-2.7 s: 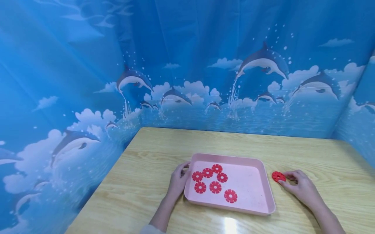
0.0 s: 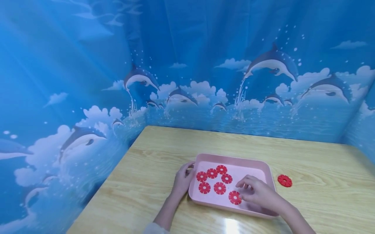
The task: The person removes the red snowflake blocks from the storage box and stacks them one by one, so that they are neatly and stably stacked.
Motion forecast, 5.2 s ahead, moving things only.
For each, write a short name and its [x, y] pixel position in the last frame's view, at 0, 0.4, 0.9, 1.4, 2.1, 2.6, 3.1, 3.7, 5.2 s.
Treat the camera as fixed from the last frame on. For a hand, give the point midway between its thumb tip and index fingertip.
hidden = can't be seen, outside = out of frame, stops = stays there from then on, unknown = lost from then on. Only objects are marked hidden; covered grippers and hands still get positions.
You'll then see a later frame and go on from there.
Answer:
red snowflake block: [235, 198] [235, 198] [235, 198] [235, 197] [236, 196] [237, 194] [250, 182] [278, 174] [286, 179]
right hand: [238, 193] [237, 198] [237, 199] [238, 199] [239, 198] [241, 196] [254, 185] [282, 178] [290, 183]

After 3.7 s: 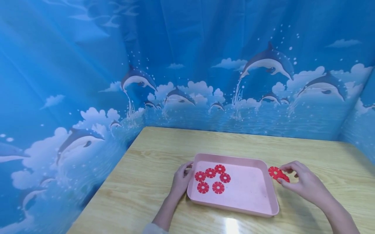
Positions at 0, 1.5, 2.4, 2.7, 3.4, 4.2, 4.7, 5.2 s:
red snowflake block: [275, 172] [283, 177] stops
right hand: [279, 176] [287, 181] [287, 181] [287, 181] [286, 181] [289, 172] [268, 170] [237, 176]

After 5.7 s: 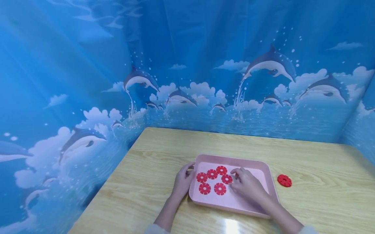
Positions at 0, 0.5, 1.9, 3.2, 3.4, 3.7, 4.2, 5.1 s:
red snowflake block: [227, 179] [227, 179] [248, 172] [285, 173] [287, 174] [286, 176] stops
right hand: [231, 179] [229, 180] [252, 174] [288, 175] [290, 176] [291, 179] stops

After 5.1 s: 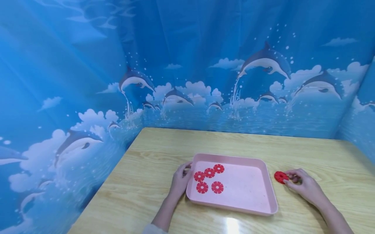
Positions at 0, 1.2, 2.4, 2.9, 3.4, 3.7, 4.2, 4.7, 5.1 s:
right hand: [285, 178] [284, 177] [239, 179] [220, 186] [218, 188] [219, 188] [219, 190] [223, 190] [226, 186]

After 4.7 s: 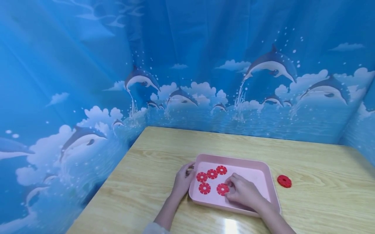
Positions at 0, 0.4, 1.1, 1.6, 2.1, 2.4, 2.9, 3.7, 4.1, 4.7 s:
red snowflake block: [223, 189] [227, 186] [255, 176] [274, 172] [283, 173] [285, 174] [286, 177] stops
right hand: [226, 191] [230, 188] [259, 179] [279, 175] [287, 176] [289, 177] [290, 180] stops

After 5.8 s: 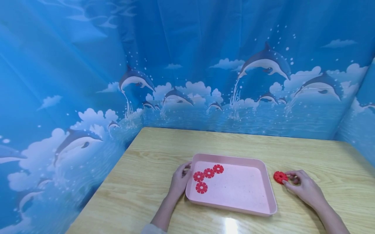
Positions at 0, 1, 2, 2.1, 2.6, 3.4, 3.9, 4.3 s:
red snowflake block: [218, 169] [218, 169] [218, 169] [218, 169] [219, 169] [219, 170] [221, 170] [230, 169]
right hand: [284, 178] [252, 165] [219, 170] [219, 170] [220, 170] [221, 171] [223, 170] [233, 171]

